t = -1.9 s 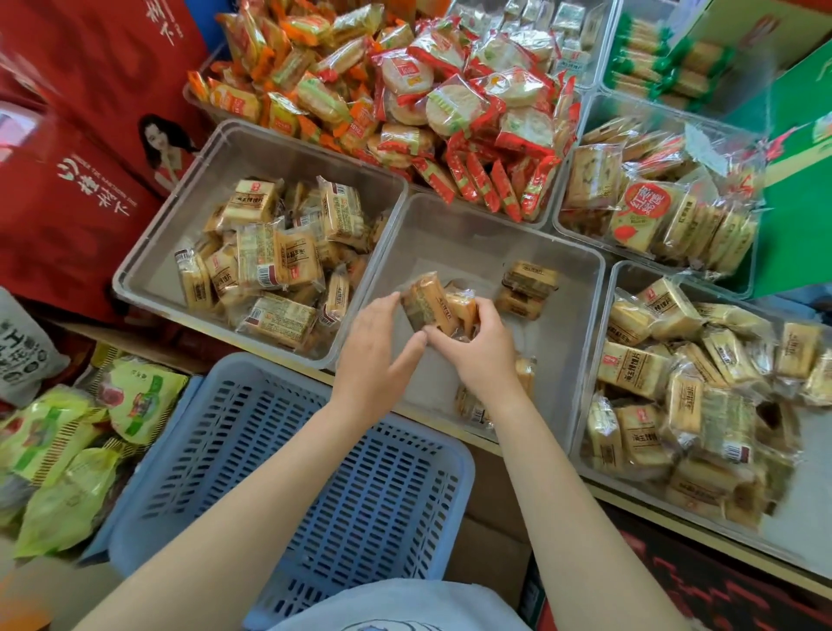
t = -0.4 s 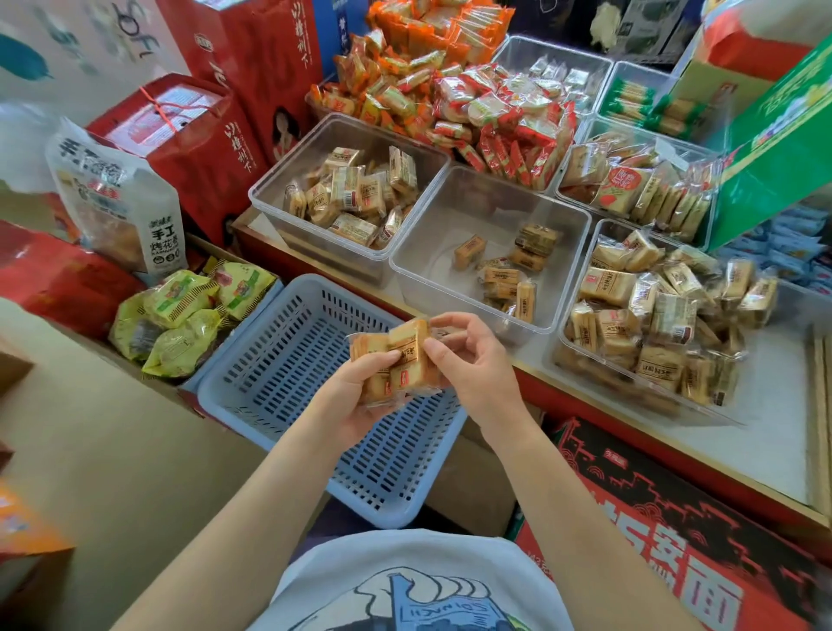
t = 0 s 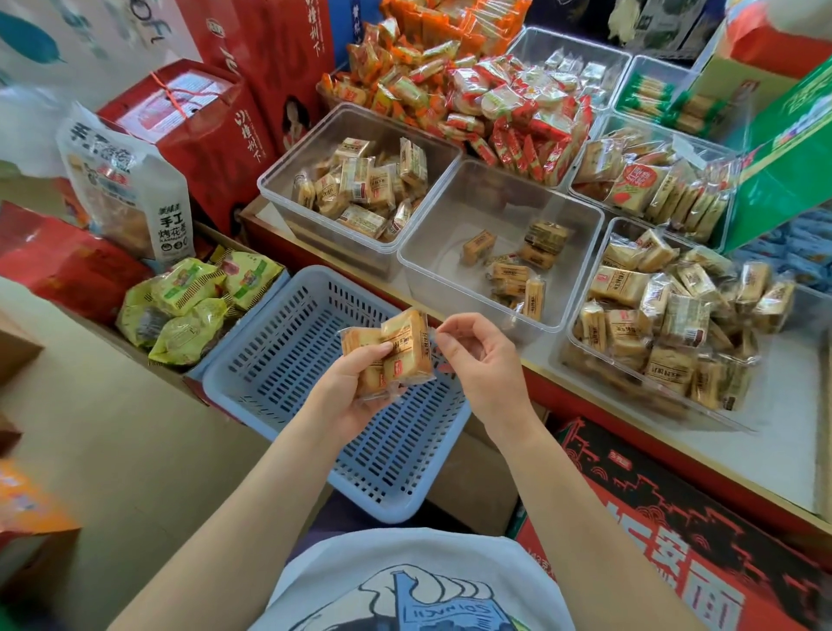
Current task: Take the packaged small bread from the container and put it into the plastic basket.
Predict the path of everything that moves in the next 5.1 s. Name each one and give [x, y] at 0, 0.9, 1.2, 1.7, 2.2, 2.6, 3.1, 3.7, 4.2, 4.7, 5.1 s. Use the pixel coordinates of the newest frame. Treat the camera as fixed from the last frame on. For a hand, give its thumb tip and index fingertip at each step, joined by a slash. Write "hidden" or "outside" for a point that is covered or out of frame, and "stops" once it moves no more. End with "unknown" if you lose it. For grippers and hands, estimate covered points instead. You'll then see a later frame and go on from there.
small wrapped bread packet: [410, 346] [394, 378] stops
small wrapped bread packet: [359, 341] [348, 376] stops
small wrapped bread packet: [368, 372] [350, 402] [356, 378] [409, 340] [429, 332] [440, 335] [448, 332] [458, 319] [437, 279] [409, 216] [380, 205]
left hand: [393, 349]/[400, 342] [361, 375]/[351, 382] [351, 339]/[369, 359] [401, 309]/[421, 326] [392, 309]/[413, 311] [398, 312]/[421, 322] [410, 316]/[426, 317] [419, 319]/[434, 306] [393, 276]/[405, 269] [379, 210]/[383, 207] [367, 214]/[365, 214]
right hand: [435, 336]/[434, 335] [399, 372]/[397, 374] [398, 348]/[393, 352] [428, 313]/[434, 312] [469, 308]/[468, 312] [489, 310]/[484, 324] [490, 303]/[475, 312] [499, 291]/[487, 294] [479, 265]/[478, 261] [429, 209]/[436, 211] [410, 201]/[406, 202]

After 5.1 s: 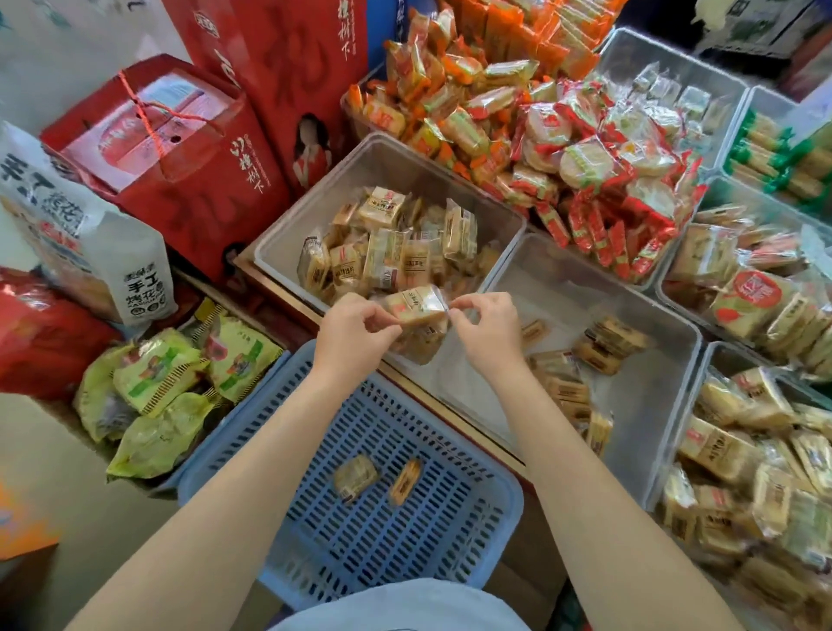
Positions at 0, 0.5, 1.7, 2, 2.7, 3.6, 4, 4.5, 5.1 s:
small wrapped bread packet: hidden hidden [567, 379] [535, 409] [488, 543] [542, 590] [544, 583] [534, 581] outside
small wrapped bread packet: hidden hidden [549, 400] [534, 435] [503, 576] hidden hidden hidden [475, 579]
left hand: [398, 325]/[396, 325] [522, 392]/[504, 369] [542, 428]/[537, 345] [535, 457]/[512, 399] [495, 577]/[465, 507] [500, 571]/[519, 556] [499, 561]/[515, 560] [486, 551]/[503, 545] [480, 566]/[481, 557]
right hand: [456, 309]/[449, 305] [566, 366]/[573, 347] [543, 391]/[551, 355] [544, 414]/[536, 393] [555, 519]/[534, 535] [613, 550]/[594, 565] [615, 552]/[592, 582] [603, 564]/[582, 564] [570, 592]/outside

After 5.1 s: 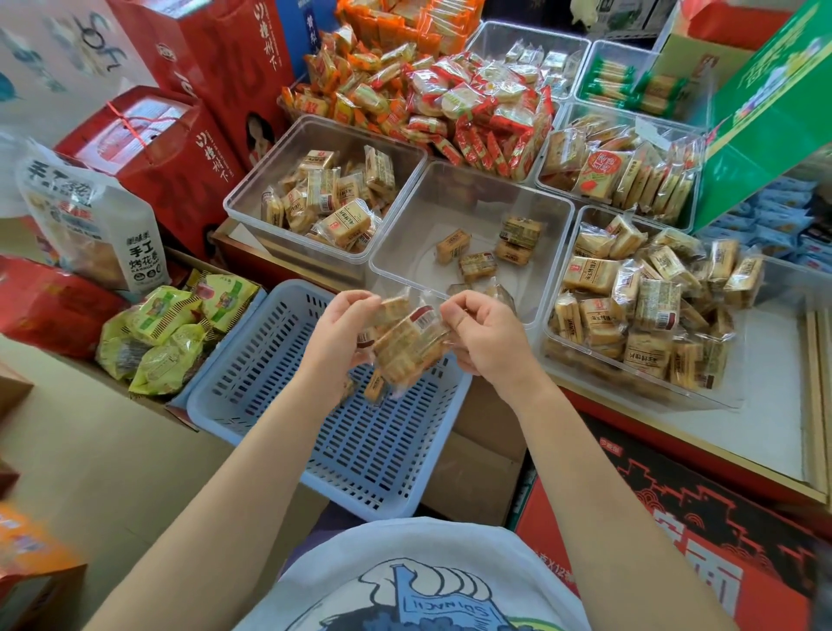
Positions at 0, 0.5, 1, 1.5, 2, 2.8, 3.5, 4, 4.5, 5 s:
small wrapped bread packet: [410, 345] [412, 345] [430, 315] [421, 324] [437, 324] [430, 324] [415, 332] [453, 322] [460, 334] [452, 356]
small wrapped bread packet: [385, 316] [389, 351] [418, 366] [421, 373] [419, 363] [404, 356] [385, 354] [397, 338] [410, 322] [393, 322]
left hand: [384, 301]/[388, 304] [422, 317]/[413, 318] [429, 332]/[428, 335] [393, 295]/[428, 335] [408, 317]/[415, 330] [394, 317]/[400, 323] [391, 316]/[397, 320] [377, 309]/[375, 308] [378, 304]/[391, 298] [353, 308]/[368, 308]
right hand: [444, 304]/[440, 322] [423, 290]/[419, 293] [448, 282]/[453, 294] [437, 278]/[438, 299] [453, 285]/[456, 316] [426, 305]/[450, 316] [385, 351]/[399, 298] [456, 285]/[432, 278] [434, 293]/[433, 302] [429, 294]/[424, 310]

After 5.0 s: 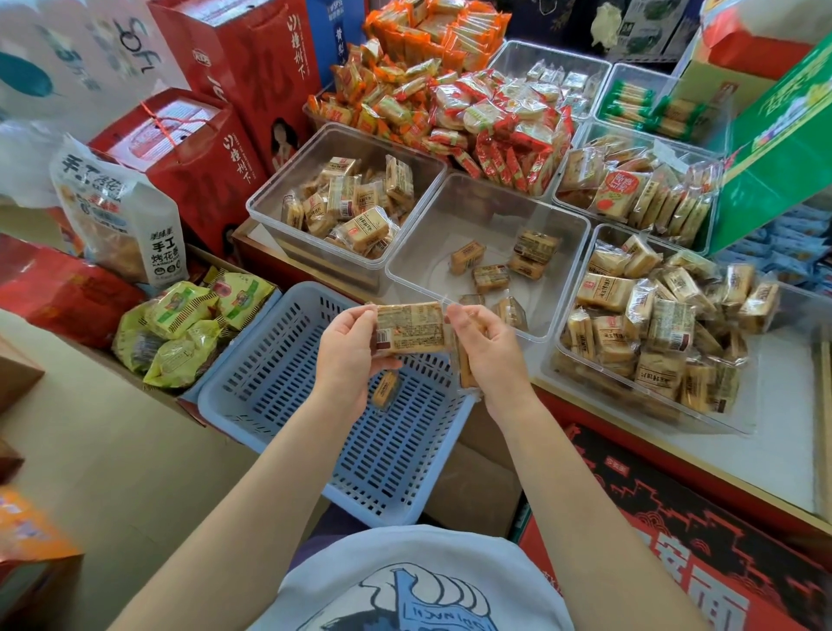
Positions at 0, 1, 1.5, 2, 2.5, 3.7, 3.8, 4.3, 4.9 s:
small wrapped bread packet: [467, 364] [471, 371] [469, 362] [473, 354] [461, 371] [445, 320] [429, 313] [399, 220] [342, 190]
small wrapped bread packet: [410, 328] [422, 352] [424, 334] [439, 345] [410, 325] [399, 316] [389, 300] [354, 236] [311, 200]
left hand: [371, 312]/[385, 313] [412, 338]/[411, 341] [418, 323]/[423, 331] [434, 338]/[447, 346] [412, 322]/[416, 332] [403, 298]/[394, 293] [411, 289]/[393, 279] [375, 223]/[357, 223] [335, 187]/[314, 180]
right hand: [447, 303]/[441, 318] [453, 320]/[453, 327] [445, 307]/[444, 309] [453, 294]/[455, 312] [423, 319]/[429, 325] [443, 294]/[444, 292] [429, 296]/[431, 282] [373, 201]/[403, 213] [342, 180]/[358, 162]

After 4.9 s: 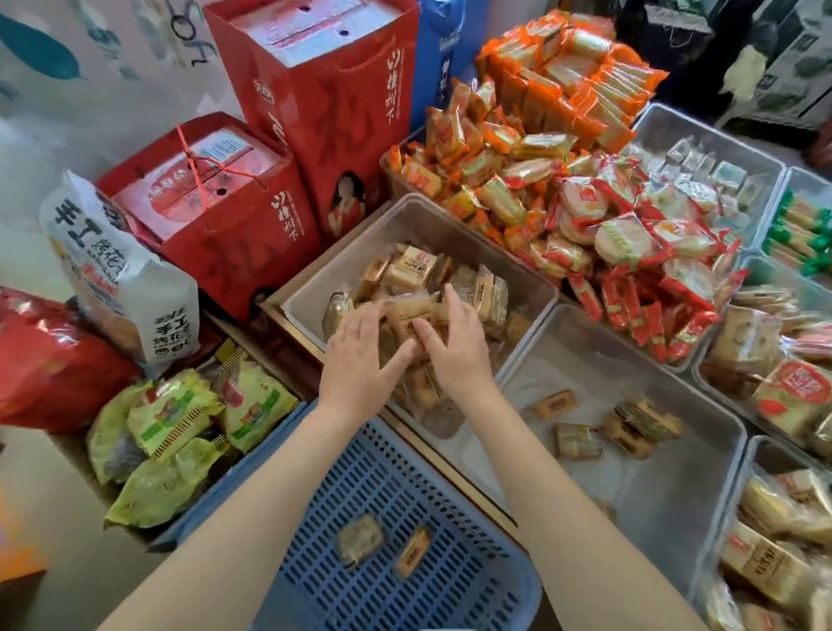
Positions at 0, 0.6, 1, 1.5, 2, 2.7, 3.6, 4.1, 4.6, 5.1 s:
small wrapped bread packet: [415, 315] [434, 326] stops
small wrapped bread packet: [577, 441] [577, 441] [577, 441] [562, 437] [558, 412] [545, 376] [551, 497] outside outside outside
small wrapped bread packet: [551, 405] [551, 405] [551, 405] [551, 405] [551, 405] [526, 384] [526, 494] outside outside [340, 589]
left hand: [412, 337]/[381, 299] [425, 348]/[406, 304] [482, 400]/[466, 345] [539, 433]/[519, 375] [540, 428]/[521, 373] [539, 427]/[519, 373] [564, 540]/[542, 491] outside outside outside/[392, 607]
right hand: [420, 316]/[444, 283] [429, 331]/[443, 293] [502, 368]/[516, 346] [568, 437]/[588, 437] [565, 410]/[575, 405] [535, 375]/[557, 381] [617, 500]/[552, 499] outside outside [492, 622]/outside

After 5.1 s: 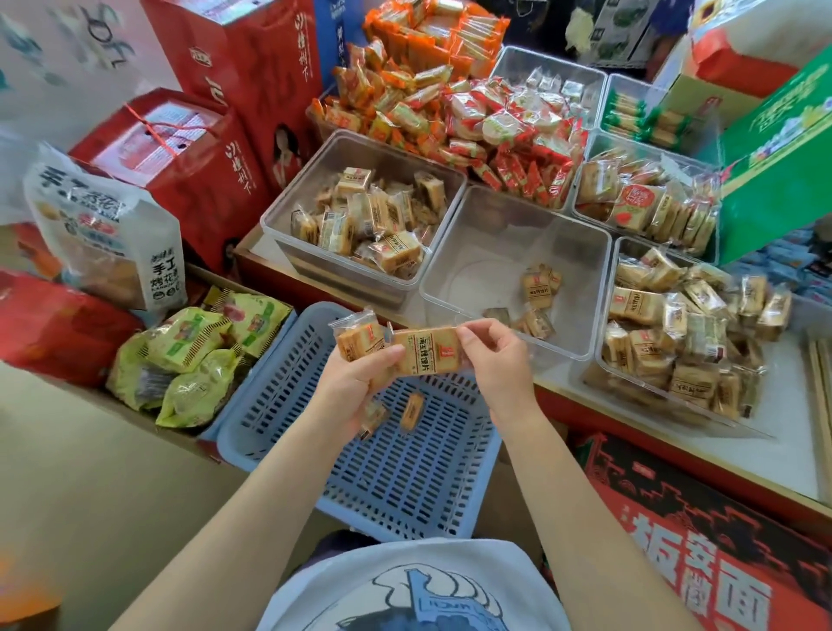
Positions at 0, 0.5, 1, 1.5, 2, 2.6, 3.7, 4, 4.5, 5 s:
small wrapped bread packet: [428, 351] [455, 333] [459, 330] [439, 339] [417, 379] [420, 355] [428, 335] [452, 342] [464, 374] [472, 375]
small wrapped bread packet: [361, 342] [379, 318] [382, 318] [361, 326] [383, 327] [370, 319] [377, 317] [392, 336] [413, 353] [409, 351]
left hand: [401, 354]/[399, 343] [418, 336]/[411, 321] [419, 337]/[412, 326] [399, 345]/[386, 332] [427, 351]/[429, 335] [421, 331]/[423, 321] [415, 319]/[420, 313] [421, 326]/[425, 328] [432, 337]/[428, 321] [431, 338]/[424, 321]
right hand: [463, 328]/[455, 334] [496, 299]/[488, 315] [492, 294]/[482, 296] [474, 303]/[464, 313] [434, 305]/[434, 312] [447, 305]/[450, 316] [429, 306]/[434, 304] [451, 311]/[445, 314] [433, 315]/[431, 318] [439, 316]/[440, 318]

